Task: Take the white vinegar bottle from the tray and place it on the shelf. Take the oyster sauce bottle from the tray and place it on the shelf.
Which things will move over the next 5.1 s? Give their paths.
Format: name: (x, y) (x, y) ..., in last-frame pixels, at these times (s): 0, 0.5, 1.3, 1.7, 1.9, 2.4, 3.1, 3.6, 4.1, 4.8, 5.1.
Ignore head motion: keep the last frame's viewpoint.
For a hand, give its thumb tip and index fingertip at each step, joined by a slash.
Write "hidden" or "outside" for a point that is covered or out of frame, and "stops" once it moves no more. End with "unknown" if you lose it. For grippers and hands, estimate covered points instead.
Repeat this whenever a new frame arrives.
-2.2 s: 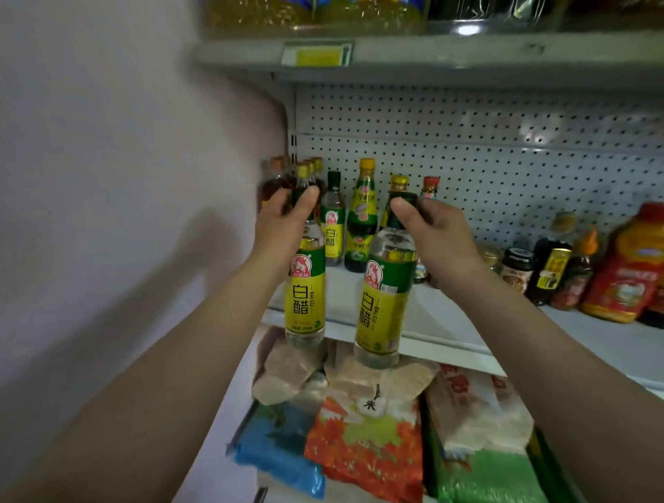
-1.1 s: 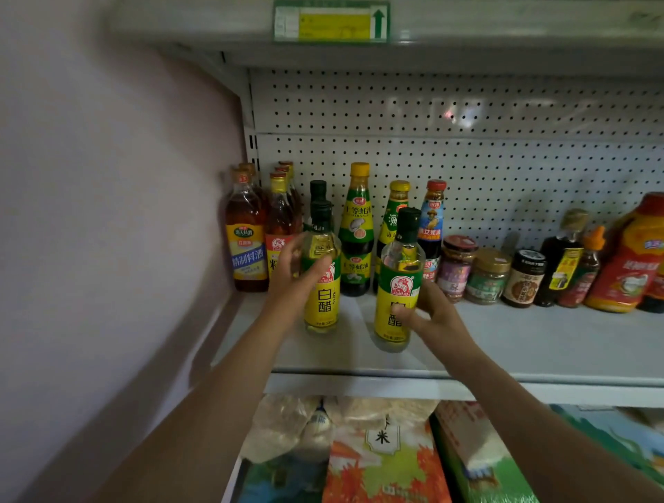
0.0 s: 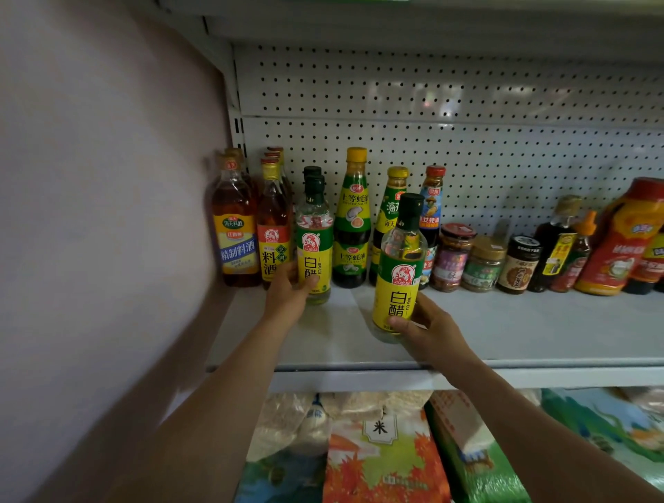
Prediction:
white vinegar bottle with dark green cap: (399, 272) (351, 272) (315, 263) (316, 259) (315, 252) (312, 243) (312, 238) (312, 236) (303, 232) stops
left hand: (318, 278)/(303, 265) (360, 238)/(353, 182) (319, 236)/(315, 186) (314, 244)/(314, 183) (314, 236)/(312, 178) (308, 224)/(310, 170) (309, 219)/(307, 166) (310, 216)/(303, 165) (300, 314)/(274, 271) outside outside
right hand: (387, 318)/(392, 295) (340, 318)/(354, 289) (314, 308)/(329, 291) (316, 301)/(329, 284) (315, 293)/(327, 278) (312, 278)/(326, 275) (313, 274)/(327, 280) (316, 277)/(333, 276) (343, 318)/(361, 287) outside outside

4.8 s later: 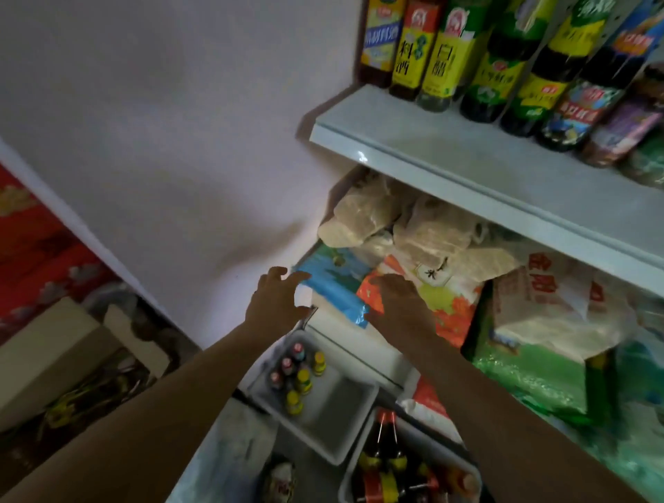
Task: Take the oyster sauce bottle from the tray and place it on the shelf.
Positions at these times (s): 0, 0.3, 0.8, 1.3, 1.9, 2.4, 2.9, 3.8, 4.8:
tall yellow-capped oyster sauce bottle: (295, 403) (295, 403) (295, 403) (293, 401) (296, 390) (321, 352) (412, 119) (481, 26) (501, 49)
tall yellow-capped oyster sauce bottle: (304, 381) (304, 381) (304, 381) (301, 377) (320, 384) (364, 355) (548, 183) (578, 50) (594, 72)
left hand: (310, 309)/(305, 272) (301, 349)/(298, 325) (294, 399)/(288, 380) (297, 409)/(295, 392) (301, 380)/(296, 372) (332, 305)/(331, 299) outside outside (474, 120)/(463, 94)
right hand: (366, 315)/(373, 279) (344, 354)/(347, 327) (313, 380)/(319, 365) (299, 385)/(302, 368) (317, 379)/(323, 371) (373, 332)/(383, 319) outside outside (534, 118)/(583, 102)

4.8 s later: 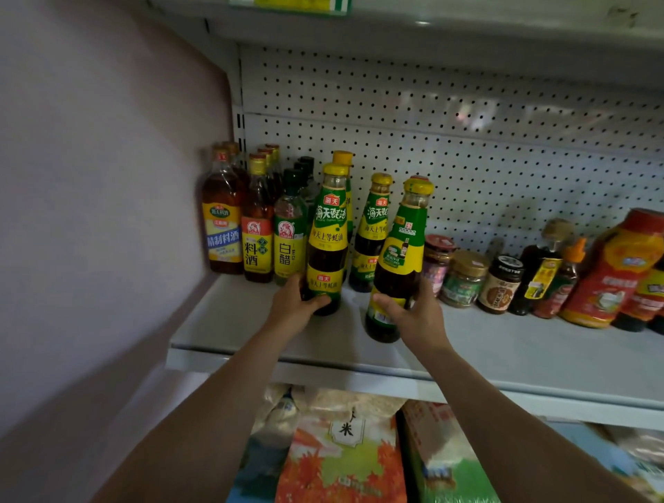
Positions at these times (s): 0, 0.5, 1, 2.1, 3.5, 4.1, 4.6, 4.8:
tall yellow-capped oyster sauce bottle: (398, 263) (399, 261) (365, 268) (329, 256) (327, 232) stops
left hand: (329, 297)/(312, 274) (332, 288)/(314, 268) (378, 250)/(363, 195) (334, 234)/(337, 169) (331, 211)/(333, 157) (335, 214)/(336, 159) (325, 210)/(331, 155) (325, 210)/(331, 155)
right hand: (374, 297)/(400, 277) (368, 294)/(404, 280) (341, 327)/(376, 294) (318, 313)/(344, 291) (318, 285)/(342, 268) (315, 289)/(340, 271) (319, 289)/(339, 268) (316, 286)/(334, 266)

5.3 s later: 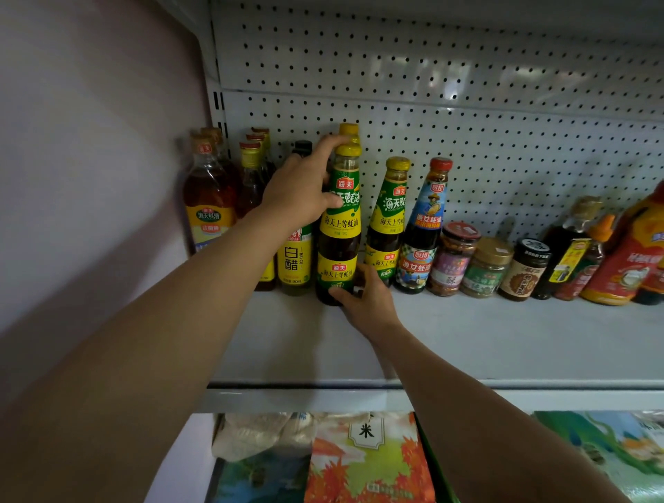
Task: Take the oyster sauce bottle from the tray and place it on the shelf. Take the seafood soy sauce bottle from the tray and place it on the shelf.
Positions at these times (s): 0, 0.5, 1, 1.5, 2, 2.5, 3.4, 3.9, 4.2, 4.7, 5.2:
smaller yellow-capped oyster sauce bottle: hidden hidden hidden outside outside outside outside outside outside outside (603, 315)
red-capped sauce bottle with blue label: hidden hidden hidden outside outside outside outside outside outside outside (503, 317)
left hand: (340, 205)/(343, 137) (348, 213)/(337, 141) (340, 452)/(320, 395) outside outside outside outside outside outside (435, 381)/(435, 390) (550, 219)/(540, 218)
right hand: (332, 289)/(351, 269) (361, 311)/(383, 280) (411, 452)/(402, 380) outside outside outside outside outside outside (569, 428)/(572, 429) (623, 222)/(611, 233)

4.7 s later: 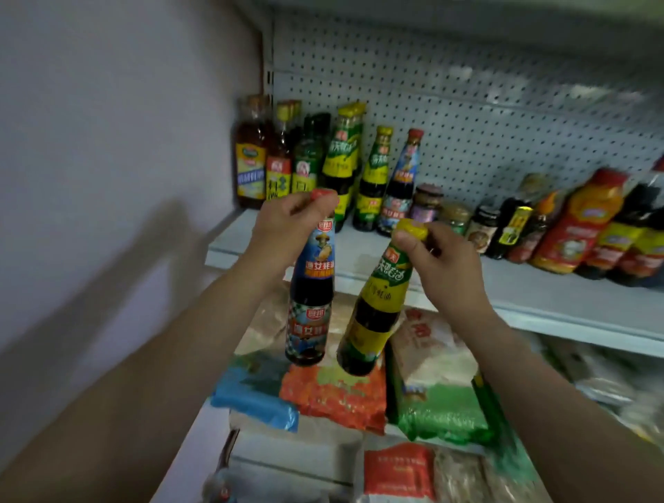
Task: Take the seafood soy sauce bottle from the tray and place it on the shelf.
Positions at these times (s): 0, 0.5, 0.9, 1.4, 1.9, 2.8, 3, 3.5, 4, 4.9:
smaller yellow-capped oyster sauce bottle: (380, 301) (476, 224) (469, 220) (465, 222) (441, 223) (370, 197) (369, 194) (368, 189) (368, 186) (366, 193)
red-capped sauce bottle with blue label: (313, 282) (415, 220) (421, 209) (422, 203) (422, 199) (422, 199) (422, 199) (422, 199) (422, 199) (400, 197)
left hand: (335, 199)/(335, 204) (440, 151)/(438, 152) (449, 149)/(446, 149) (448, 148)/(445, 148) (391, 187)/(381, 179) (378, 171)/(382, 128) (378, 169)/(381, 133) (375, 163)/(379, 131) (378, 163)/(379, 128) (414, 166)/(417, 132)
right hand: (398, 232)/(415, 254) (487, 158)/(492, 172) (483, 164)/(486, 178) (475, 194)/(475, 200) (423, 258)/(441, 238) (358, 233)/(375, 226) (357, 229)/(374, 223) (357, 223)/(369, 217) (364, 230)/(374, 224) (391, 237)/(405, 226)

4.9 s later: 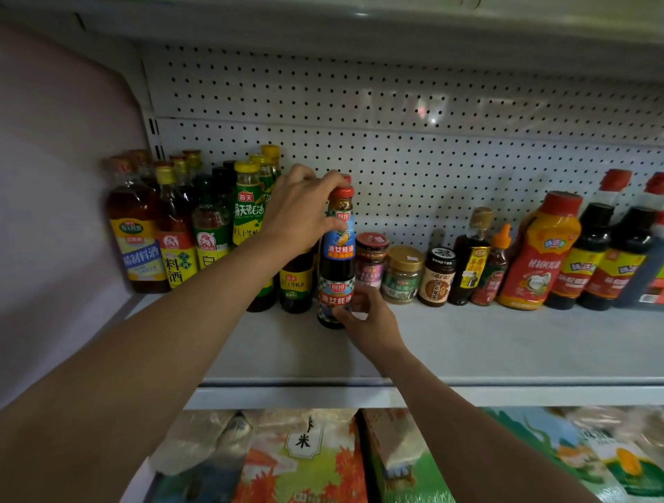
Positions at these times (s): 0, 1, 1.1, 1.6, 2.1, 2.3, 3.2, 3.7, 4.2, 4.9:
left hand: (346, 224)/(342, 181) (338, 215)/(331, 174) (339, 214)/(333, 172) (340, 214)/(336, 172) (332, 252)/(333, 181) (300, 302)/(293, 244) outside outside outside outside
right hand: (336, 309)/(351, 290) (332, 297)/(344, 283) (332, 296)/(344, 282) (336, 296)/(344, 280) (349, 312)/(372, 284) (360, 332)/(379, 292) outside/(238, 485) outside outside outside

